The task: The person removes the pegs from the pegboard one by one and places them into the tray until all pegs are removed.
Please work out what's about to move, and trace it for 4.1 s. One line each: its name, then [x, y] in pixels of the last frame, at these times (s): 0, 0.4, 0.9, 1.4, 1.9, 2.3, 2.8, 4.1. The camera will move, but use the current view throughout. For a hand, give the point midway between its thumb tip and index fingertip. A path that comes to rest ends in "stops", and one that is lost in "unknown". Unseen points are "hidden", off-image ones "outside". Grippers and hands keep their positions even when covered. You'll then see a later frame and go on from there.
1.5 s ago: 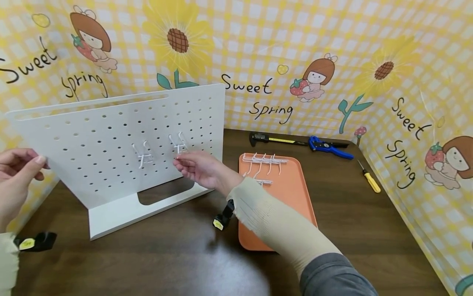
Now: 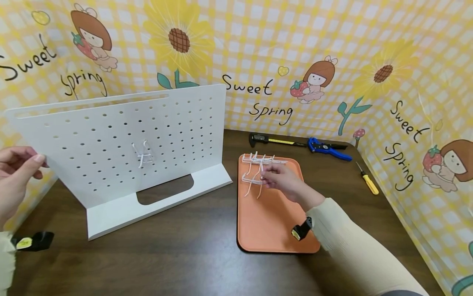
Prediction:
white pegboard hook: [261, 163] [278, 171] [277, 180] [273, 183] [272, 184] [272, 184] hidden [271, 185]
right hand: [253, 173] [270, 182] [267, 189] [262, 193] [262, 193] [263, 194] [238, 178] [134, 165]

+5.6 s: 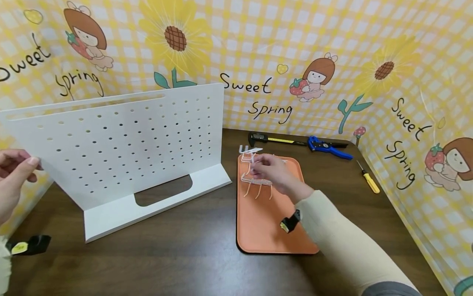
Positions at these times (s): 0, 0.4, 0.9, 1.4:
white pegboard hook: [251, 153] [283, 162] [283, 176] [283, 181]
right hand: [244, 164] [273, 172] [275, 185] [274, 188]

